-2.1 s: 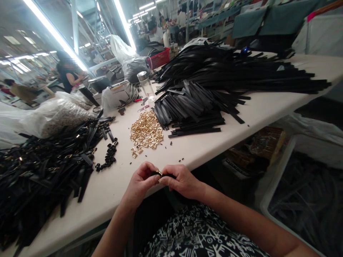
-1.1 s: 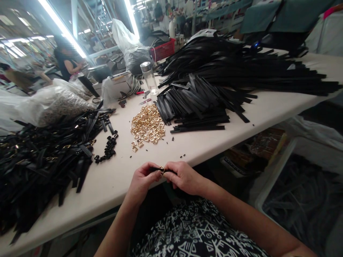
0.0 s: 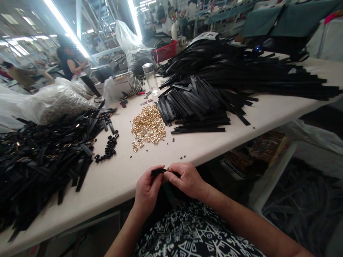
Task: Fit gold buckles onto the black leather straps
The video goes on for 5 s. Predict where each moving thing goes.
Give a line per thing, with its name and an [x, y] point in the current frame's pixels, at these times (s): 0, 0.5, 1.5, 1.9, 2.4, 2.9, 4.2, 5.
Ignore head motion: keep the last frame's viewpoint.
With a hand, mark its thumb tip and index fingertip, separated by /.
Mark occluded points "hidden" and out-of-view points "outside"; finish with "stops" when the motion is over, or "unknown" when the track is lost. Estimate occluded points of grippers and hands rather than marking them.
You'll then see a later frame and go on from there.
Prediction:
black leather strap: [168, 172] [165, 181] [165, 145] [162, 146] [153, 140] [157, 140] [155, 143] [149, 147]
gold buckle: [165, 171] [163, 178] [165, 164] [160, 164] hidden hidden hidden hidden
small black keeper loop: hidden hidden hidden hidden hidden [103, 158] [130, 157] [145, 165]
left hand: [161, 175]/[163, 169] [162, 182]/[166, 176] [164, 165]/[164, 164] [160, 165]/[160, 163] [158, 163]/[161, 164] [104, 159]/[106, 156] [132, 159]/[130, 156] [145, 164]/[145, 161]
right hand: [166, 173]/[171, 181] [164, 183]/[166, 189] [164, 166]/[160, 157] [161, 169]/[156, 158] [154, 162]/[150, 159] [164, 155]/[165, 160] [161, 159]/[162, 163] [155, 164]/[157, 168]

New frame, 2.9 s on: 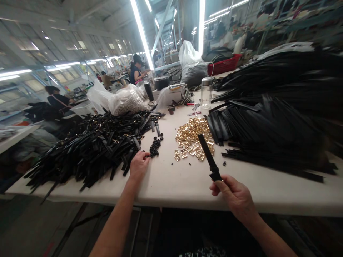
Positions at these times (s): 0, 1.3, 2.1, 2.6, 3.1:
black leather strap: [210, 158] [208, 162] [200, 164] [196, 167] [197, 170]
small black keeper loop: [148, 156] [177, 166] [192, 182] [198, 183] [205, 188]
left hand: [149, 157]/[151, 155] [179, 169]/[176, 165] [193, 181]/[191, 177] [195, 182]/[194, 180] [204, 192]/[204, 188]
right hand: [216, 180]/[214, 185] [213, 183]/[212, 188] [204, 186]/[205, 192] [205, 189]/[206, 197] [206, 193]/[201, 197]

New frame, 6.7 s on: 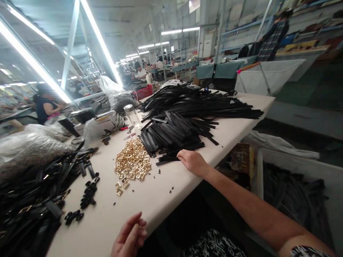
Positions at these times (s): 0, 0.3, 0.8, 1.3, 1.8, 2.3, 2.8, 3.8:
black leather strap: [171, 161] [154, 210] [151, 222] [168, 192] [168, 225] [166, 224] [163, 223] [155, 226]
right hand: [178, 158]/[177, 159] [165, 201]/[159, 202] [153, 228]/[150, 226] [163, 193]/[162, 190] [167, 232]/[162, 221] [163, 233]/[161, 230] [161, 227]/[161, 229] [152, 232]/[148, 228]

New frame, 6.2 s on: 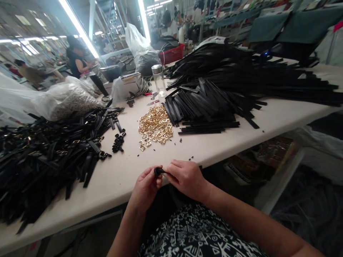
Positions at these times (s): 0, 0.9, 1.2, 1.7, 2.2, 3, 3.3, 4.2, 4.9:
black leather strap: [165, 172] [169, 176] [171, 164] [172, 159] [173, 159] [171, 158] [168, 168] stops
gold buckle: hidden hidden hidden [143, 145] [146, 147] [149, 149] [160, 152] [167, 164] [170, 165]
left hand: [157, 170]/[160, 168] [166, 177]/[167, 180] [151, 161]/[151, 162] [143, 149]/[145, 149] [146, 152]/[148, 149] [150, 150]/[149, 148] [160, 152]/[158, 147] [165, 164]/[163, 160] [170, 170]/[168, 166]
right hand: [165, 172]/[169, 176] [167, 178]/[168, 180] [170, 164]/[174, 172] [172, 160]/[176, 167] [173, 160]/[176, 167] [170, 161]/[173, 167] [165, 163]/[165, 171] [169, 166]/[169, 172] [170, 168]/[173, 176]

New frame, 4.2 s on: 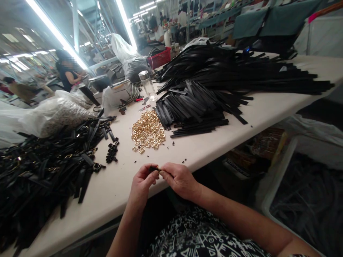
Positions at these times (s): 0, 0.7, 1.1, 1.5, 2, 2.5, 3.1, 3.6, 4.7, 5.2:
black leather strap: [160, 172] [160, 173] [161, 175] [159, 176] [161, 175] [164, 184] [150, 167] [153, 155] [154, 149] [147, 154]
small black keeper loop: hidden hidden hidden hidden hidden hidden [152, 157] [152, 150] [153, 149] [144, 152]
gold buckle: [158, 171] [161, 171] [151, 173] [157, 176] [162, 175] [159, 186] [149, 174] [156, 170] hidden hidden
small black keeper loop: hidden hidden hidden hidden hidden hidden hidden hidden [99, 165] [131, 166]
left hand: [156, 171]/[155, 167] [161, 176]/[159, 172] [150, 172]/[149, 170] [156, 176]/[156, 173] [157, 178]/[154, 177] [160, 187]/[162, 178] [149, 175]/[148, 176] [157, 172]/[157, 171] [98, 166]/[101, 165] [128, 168]/[130, 169]
right hand: [160, 172]/[161, 178] [161, 174]/[165, 182] [166, 178]/[168, 182] [164, 180]/[162, 182] [161, 178]/[166, 182] [160, 186]/[167, 189] [151, 166]/[156, 166] [153, 171]/[150, 169] [160, 165]/[161, 166] [152, 167]/[157, 173]

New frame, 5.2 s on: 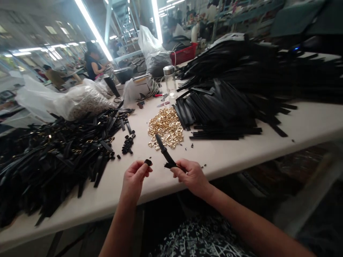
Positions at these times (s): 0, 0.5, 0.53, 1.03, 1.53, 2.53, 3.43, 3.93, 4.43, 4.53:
black leather strap: [167, 153] [166, 157] [166, 157] [165, 162] [163, 160] [165, 169] hidden hidden hidden hidden
small black keeper loop: [164, 151] [164, 155] [164, 155] [162, 160] [163, 162] hidden hidden hidden hidden hidden
small black keeper loop: [148, 163] [167, 169] [167, 169] [173, 174] [173, 172] hidden hidden hidden hidden hidden
left hand: [146, 164]/[147, 165] [165, 171]/[163, 169] [165, 172]/[163, 169] [171, 178]/[171, 174] [169, 178]/[168, 174] [170, 171]/[176, 168] [109, 125]/[109, 128] [133, 159]/[130, 151] [162, 185]/[160, 179] [161, 185]/[160, 179]
right hand: [172, 169]/[176, 175] [173, 172]/[177, 180] [173, 172]/[176, 179] [174, 179]/[171, 184] [174, 176]/[175, 181] [176, 175]/[178, 182] unknown

